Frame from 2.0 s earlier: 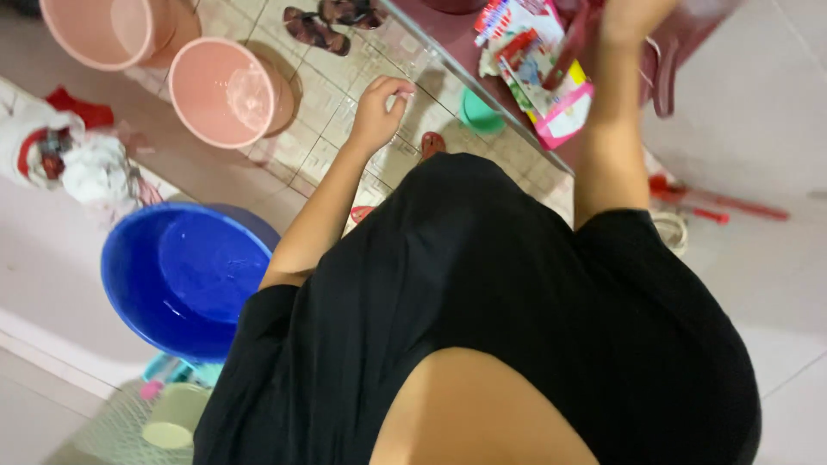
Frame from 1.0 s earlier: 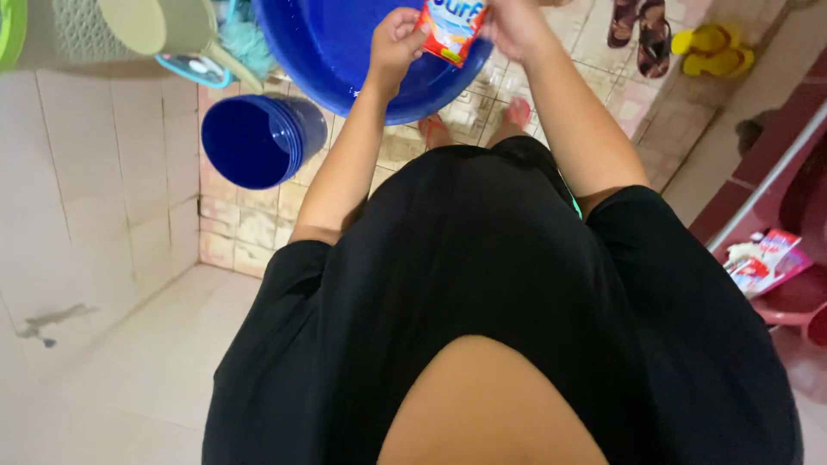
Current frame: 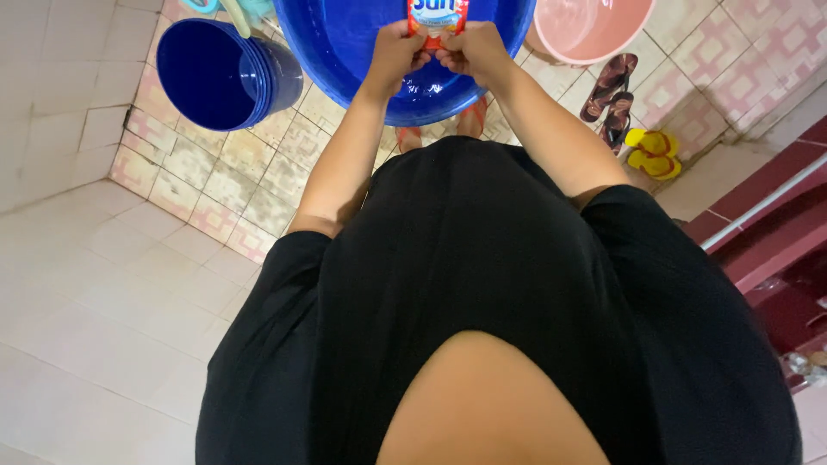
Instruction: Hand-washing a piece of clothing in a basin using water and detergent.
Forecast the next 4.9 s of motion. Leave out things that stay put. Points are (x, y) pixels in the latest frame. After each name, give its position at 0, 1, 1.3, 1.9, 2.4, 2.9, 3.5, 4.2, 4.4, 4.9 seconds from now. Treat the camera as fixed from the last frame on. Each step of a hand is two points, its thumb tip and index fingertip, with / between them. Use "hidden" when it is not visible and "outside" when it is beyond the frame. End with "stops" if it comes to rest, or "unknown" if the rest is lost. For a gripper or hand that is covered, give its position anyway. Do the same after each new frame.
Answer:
red and white Surf detergent sachet: (437, 15) (426, 15) (422, 23) (411, 24) (405, 44) (414, 57) (415, 69) (413, 67) (405, 66) (403, 76)
left hand: (429, 29)/(433, 31) (427, 20)/(430, 22) (415, 23)/(421, 36) (404, 29)/(411, 49) (400, 42)/(403, 60) (400, 39)/(402, 40) (401, 42)/(405, 53) (393, 46)/(395, 53) (388, 48)/(391, 51) (386, 62)/(386, 62)
right hand: (440, 33)/(438, 37) (429, 39)/(434, 27) (433, 35)/(440, 38) (421, 32)/(426, 46) (406, 56)/(410, 58) (404, 56)/(403, 44) (405, 44)/(404, 40) (419, 16)/(422, 16) (481, 11)/outside (459, 73)/(453, 37)

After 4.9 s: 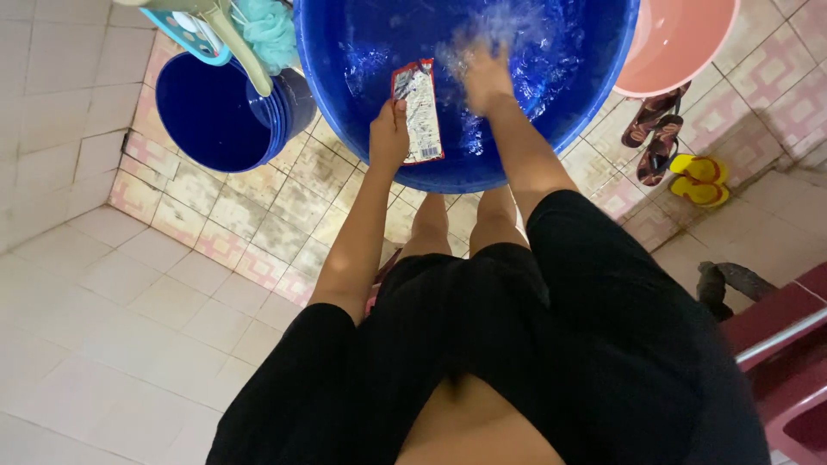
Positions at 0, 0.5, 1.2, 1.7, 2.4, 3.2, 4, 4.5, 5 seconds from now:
red and white Surf detergent sachet: (417, 111) (405, 95) (430, 90) (407, 88) (432, 71) (432, 69) (437, 77) (438, 71) (443, 62)
left hand: (401, 99)/(400, 96) (405, 106)/(393, 96) (428, 111)/(421, 103) (413, 116)/(408, 111) (433, 80)/(433, 84) (419, 85)/(418, 89) (427, 92)/(425, 86) (417, 70)/(419, 66) (425, 31)/(429, 29)
right hand: (471, 102)/(465, 67) (435, 83)/(428, 79) (432, 91)/(434, 100) (426, 109)/(426, 116) (453, 87)/(447, 109) (427, 86)/(426, 73) (422, 80)/(421, 69) (431, 29)/(432, 28) (425, 39)/(426, 25)

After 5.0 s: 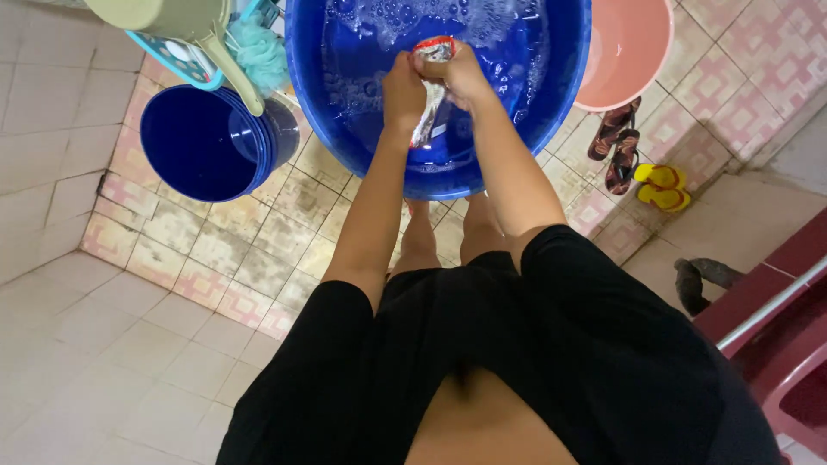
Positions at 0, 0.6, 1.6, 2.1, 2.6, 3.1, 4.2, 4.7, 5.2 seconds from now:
red and white Surf detergent sachet: (430, 88) (435, 100) (393, 129) (391, 116) (385, 114) (378, 125) (402, 103) (408, 103) (372, 127)
left hand: (412, 61)/(415, 59) (413, 62)/(413, 70) (380, 117)/(376, 117) (376, 117)/(374, 115) (370, 115)/(369, 111) (351, 110)/(359, 114) (418, 129)/(405, 117) (421, 129)/(407, 117) (389, 156)/(378, 150)
right hand: (413, 67)/(413, 55) (425, 57)/(428, 54) (446, 77)/(478, 64) (440, 117)/(439, 87) (439, 110)/(449, 101) (404, 128)/(390, 130) outside unknown

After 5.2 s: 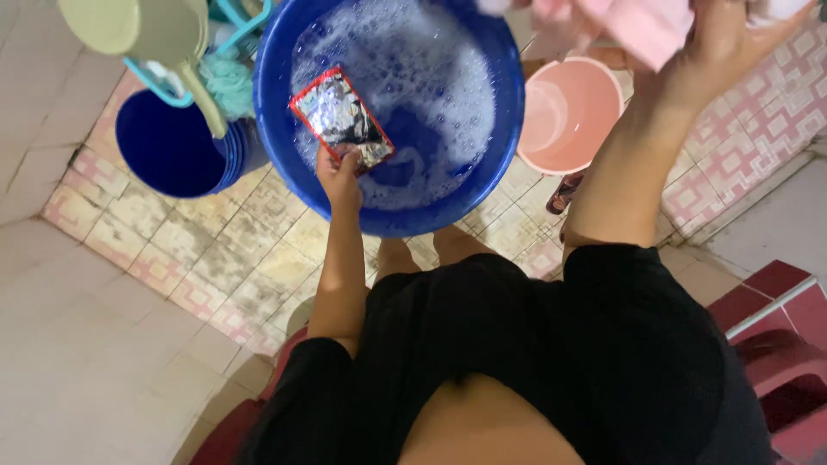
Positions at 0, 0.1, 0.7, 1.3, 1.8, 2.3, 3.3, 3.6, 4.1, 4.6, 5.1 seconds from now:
red and white Surf detergent sachet: (341, 119) (325, 134) (262, 164) (270, 167) (276, 168) (281, 172) (291, 159) (323, 142) (334, 134) (353, 127) (341, 121)
bundle of white and pink clothes: (633, 21) (580, 73) (154, 201) (235, 131) (228, 129) (205, 141) (295, 217) (257, 325) stops
left hand: (354, 150)/(344, 143) (339, 163)/(329, 155) (272, 190)/(264, 180) (279, 202)/(273, 189) (276, 196)/(272, 189) (275, 197)/(272, 189) (283, 180)/(278, 161) (327, 182)/(306, 147) (340, 165)/(343, 161) (354, 149)/(357, 156) (355, 152)/(356, 151)
right hand: (683, 26)/outside (654, 63)/(726, 12) (357, 174)/(344, 128) (332, 162)/(344, 126) (340, 167)/(347, 138) (337, 197)/(338, 159) (333, 204)/(342, 166) (328, 184)/(337, 172) (352, 157)/(355, 163) (357, 154)/(360, 158) (353, 149)/(353, 158)

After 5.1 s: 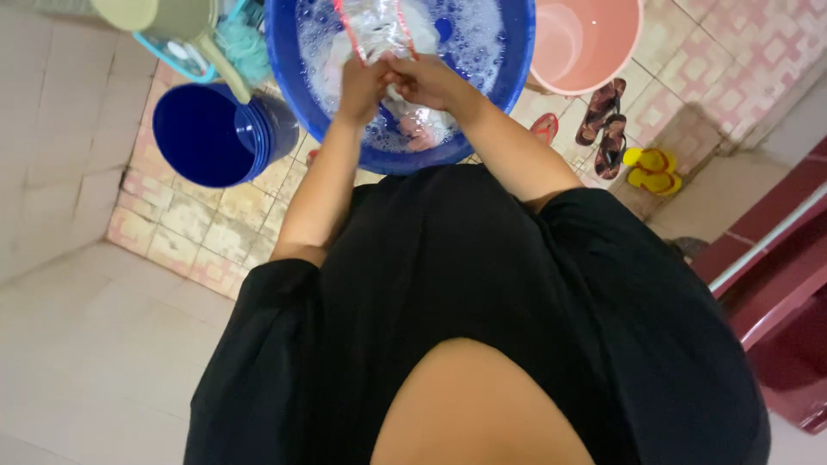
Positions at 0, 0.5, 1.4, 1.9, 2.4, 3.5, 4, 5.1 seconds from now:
red and white Surf detergent sachet: (376, 26) (388, 43) (388, 38) (395, 38) (390, 41) (382, 38) (391, 38) (418, 42)
left hand: (394, 59)/(394, 59) (404, 57)/(404, 59) (396, 72)/(400, 72) (403, 78)/(400, 93) (401, 75)/(398, 93) (399, 68)/(400, 67) (404, 54)/(398, 49) (400, 45)/(401, 56)
right hand: (391, 58)/(391, 70) (399, 60)/(410, 76) (393, 76)/(396, 74) (401, 63)/(399, 61) (402, 46)/(409, 43) (403, 52)/(404, 62) (409, 68)/(420, 78) (429, 44)/(433, 46)

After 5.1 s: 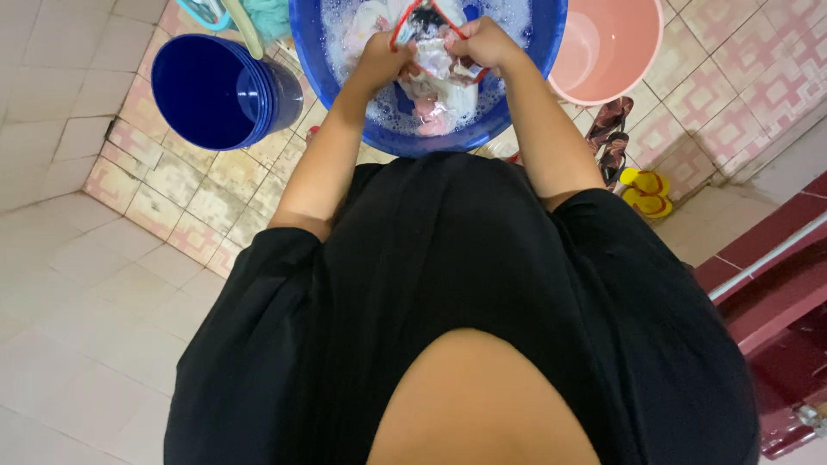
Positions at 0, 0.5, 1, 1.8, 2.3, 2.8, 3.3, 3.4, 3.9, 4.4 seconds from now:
red and white Surf detergent sachet: (434, 41) (450, 60) (450, 53) (439, 59) (429, 51) (411, 56) (398, 70) (397, 69) (398, 76) (331, 52)
bundle of white and pink clothes: (421, 72) (421, 72) (421, 72) (421, 72) (421, 72) (421, 72) (421, 72) (421, 72) (421, 72) (386, 38)
left hand: (416, 42)/(416, 53) (421, 63)/(422, 67) (423, 38)/(419, 49) (422, 25)/(418, 38) (417, 16)/(418, 28) (411, 60)/(402, 54) (393, 65)/(390, 74) (391, 62)/(390, 71) (390, 77)/(388, 86) (341, 89)/(336, 86)
right hand: (445, 44)/(449, 47) (439, 54)/(442, 43) (439, 32)/(445, 38) (427, 27)/(434, 34) (431, 17)/(431, 23) (417, 44)/(418, 44) (414, 43)/(421, 50) (415, 39)/(420, 47) (400, 56)/(400, 52) (414, 94)/(405, 69)

